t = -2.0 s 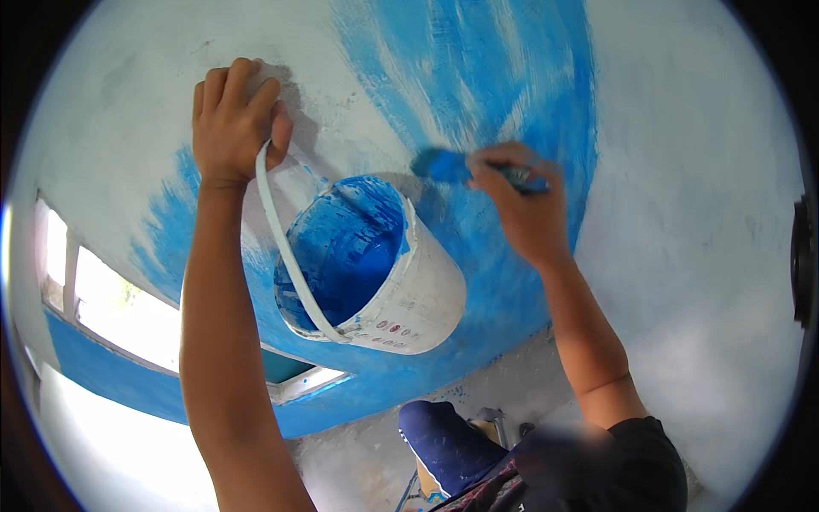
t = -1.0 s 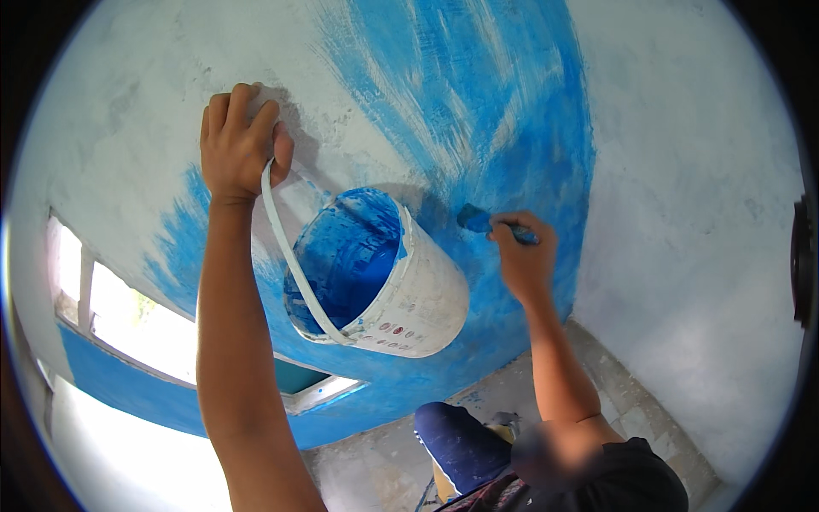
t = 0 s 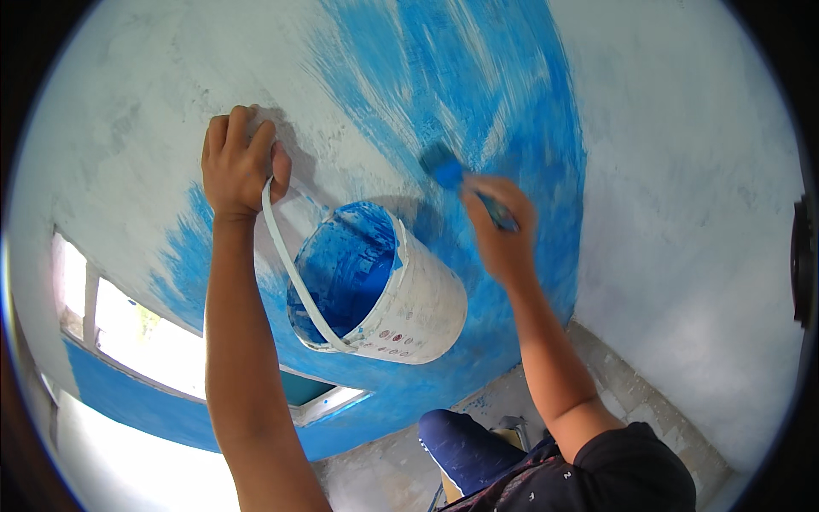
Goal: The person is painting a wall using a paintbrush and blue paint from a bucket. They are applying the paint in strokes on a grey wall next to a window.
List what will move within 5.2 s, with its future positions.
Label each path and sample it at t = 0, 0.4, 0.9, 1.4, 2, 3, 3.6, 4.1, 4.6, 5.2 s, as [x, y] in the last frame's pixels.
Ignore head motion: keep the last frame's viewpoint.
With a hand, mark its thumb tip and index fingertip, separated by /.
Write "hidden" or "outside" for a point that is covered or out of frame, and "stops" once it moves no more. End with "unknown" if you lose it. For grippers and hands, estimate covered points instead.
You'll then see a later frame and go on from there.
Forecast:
white bucket of blue paint: [376, 284] [374, 285] [372, 288] [373, 288] [391, 304] [413, 454] [433, 428] [438, 418] [432, 428] [434, 435]
blue paintbrush: [467, 184] [469, 145] [502, 195] [545, 214] [485, 128] [409, 150] [470, 355] [468, 416] [450, 412] [457, 418]
left hand: [272, 145]/[269, 131] [280, 148]/[271, 134] [276, 143]/[271, 124] [274, 144]/[269, 125] [308, 186]/[297, 165] [352, 435]/[351, 436] [392, 438]/[393, 441] [419, 443]/[413, 439] [420, 455]/[413, 450] [426, 463]/[417, 455]
right hand: [469, 196]/[467, 186] [470, 150]/[466, 146] [500, 189]/[504, 190] [550, 197]/[546, 198] [486, 133]/[479, 127] [393, 161]/[384, 151] [466, 349]/[460, 348] [470, 417]/[466, 414] [450, 415]/[439, 405] [456, 421]/[448, 413]

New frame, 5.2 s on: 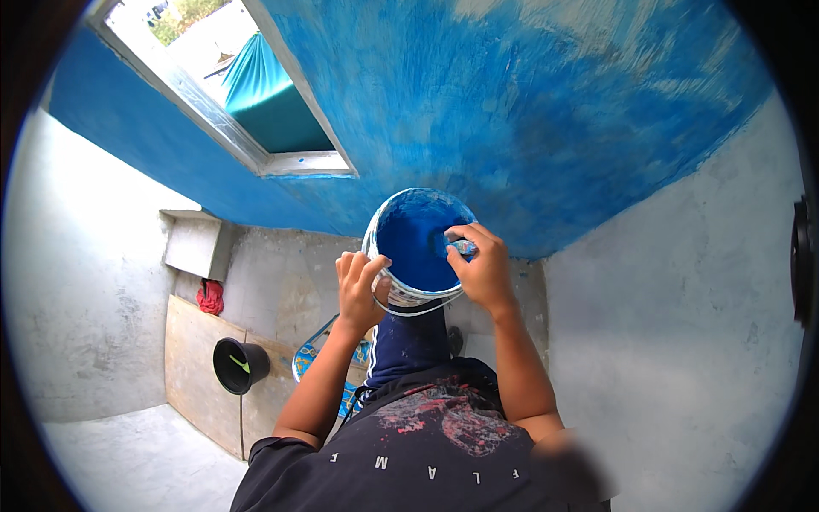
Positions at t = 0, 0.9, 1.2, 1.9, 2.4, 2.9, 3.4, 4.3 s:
white bucket of blue paint: [420, 247] [441, 242] [448, 242] [451, 243] [422, 246] [403, 264] [417, 306] [433, 408]
blue paintbrush: [454, 246] [478, 233] [488, 237] [492, 237] [474, 246] [453, 253] [610, 151] hidden
left hand: [390, 274]/[387, 258] [402, 265]/[402, 248] [406, 263]/[409, 247] [407, 263]/[414, 248] [369, 273]/[378, 263] [387, 256]/[357, 270] [405, 137]/[403, 124] [407, 173]/[448, 119]
right hand: [451, 247]/[450, 234] [474, 249]/[469, 240] [482, 248]/[479, 242] [486, 250]/[486, 244] [500, 243]/[498, 237] [495, 227]/[487, 230] [628, 152]/[619, 143] unknown

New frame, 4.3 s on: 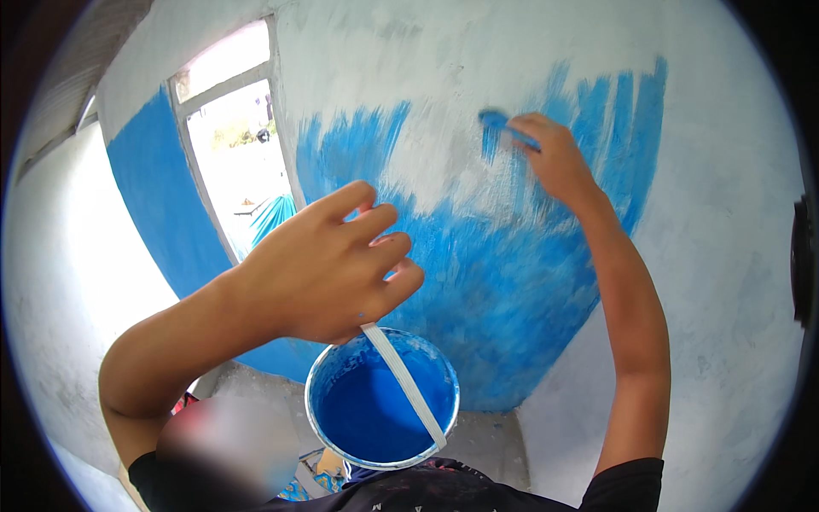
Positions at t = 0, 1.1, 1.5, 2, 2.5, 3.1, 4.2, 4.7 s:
white bucket of blue paint: [381, 399] [356, 374] [356, 374] [355, 375] [354, 375] [343, 375] [347, 375] [350, 372]
blue paintbrush: [511, 131] [531, 168] [528, 207] [498, 176] [460, 185] [432, 146] [442, 169] [464, 197]
left hand: [374, 291]/[384, 271] [344, 339]/[343, 340] [352, 347]/[349, 345] [362, 348]/[356, 343] [364, 340]/[356, 337] [351, 338]/[344, 341] [363, 340]/[359, 338] [367, 337]/[364, 336]
right hand: [512, 145]/[509, 130] [529, 194]/[526, 177] [530, 224]/[530, 208] [502, 187]/[502, 174] [463, 191]/[462, 179] [430, 160]/[429, 143] [442, 184]/[441, 173] [471, 210]/[470, 195]

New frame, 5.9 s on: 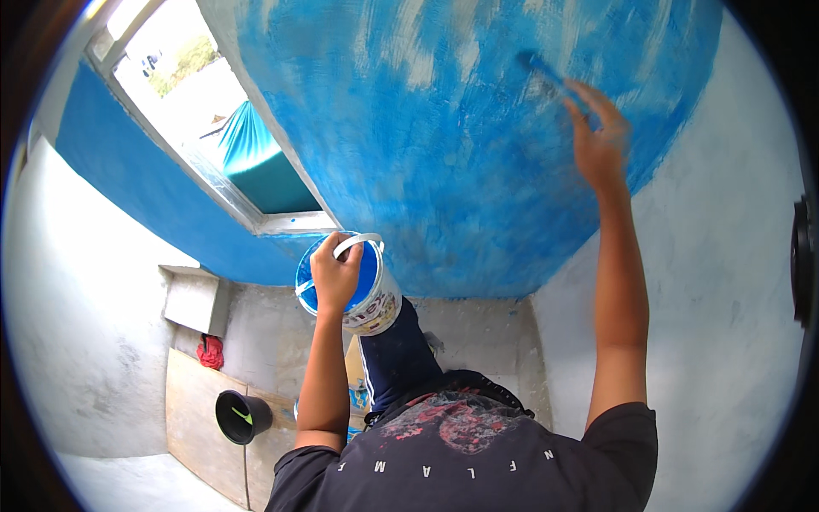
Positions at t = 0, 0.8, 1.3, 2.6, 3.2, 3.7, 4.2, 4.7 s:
white bucket of blue paint: [351, 285] [365, 279] [355, 281] [338, 294] [340, 291] [348, 288] [343, 291] [337, 298]
blue paintbrush: [557, 84] [553, 100] [525, 64] [420, 146] [419, 133] [435, 40] outside outside
left hand: [359, 243]/[353, 245] [377, 240]/[370, 244] [362, 243]/[356, 246] [338, 259]/[331, 259] [347, 252]/[341, 252] [362, 246]/[354, 243] [353, 250]/[345, 248] [345, 258]/[339, 258]
right hand: [565, 103]/[564, 83] [560, 122]/[561, 105] [526, 93]/[527, 70] [430, 151]/[425, 134] [427, 134]/[422, 118] [438, 76]/[428, 54] [388, 26]/[380, 11] outside

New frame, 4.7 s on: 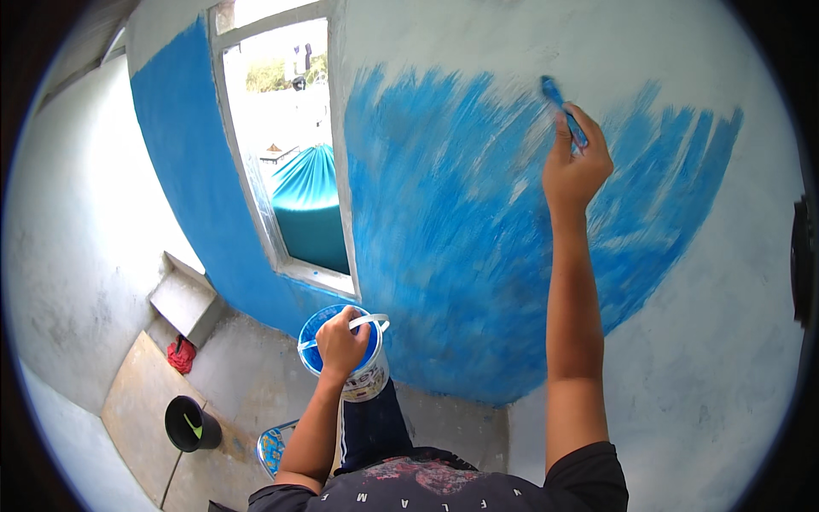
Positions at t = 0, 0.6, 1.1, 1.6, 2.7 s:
white bucket of blue paint: [346, 353] [354, 351] [367, 350] [376, 351] [398, 348]
blue paintbrush: [563, 111] [577, 136] [550, 171] [534, 230] [492, 366]
left hand: [365, 322]/[359, 320] [377, 324]/[371, 322] [395, 325]/[389, 322] [395, 321]/[386, 321] [427, 337]/[422, 333]
right hand: [547, 119]/[556, 109] [561, 150]/[562, 139] [556, 189]/[555, 174] [528, 239]/[529, 225] [512, 366]/[508, 363]

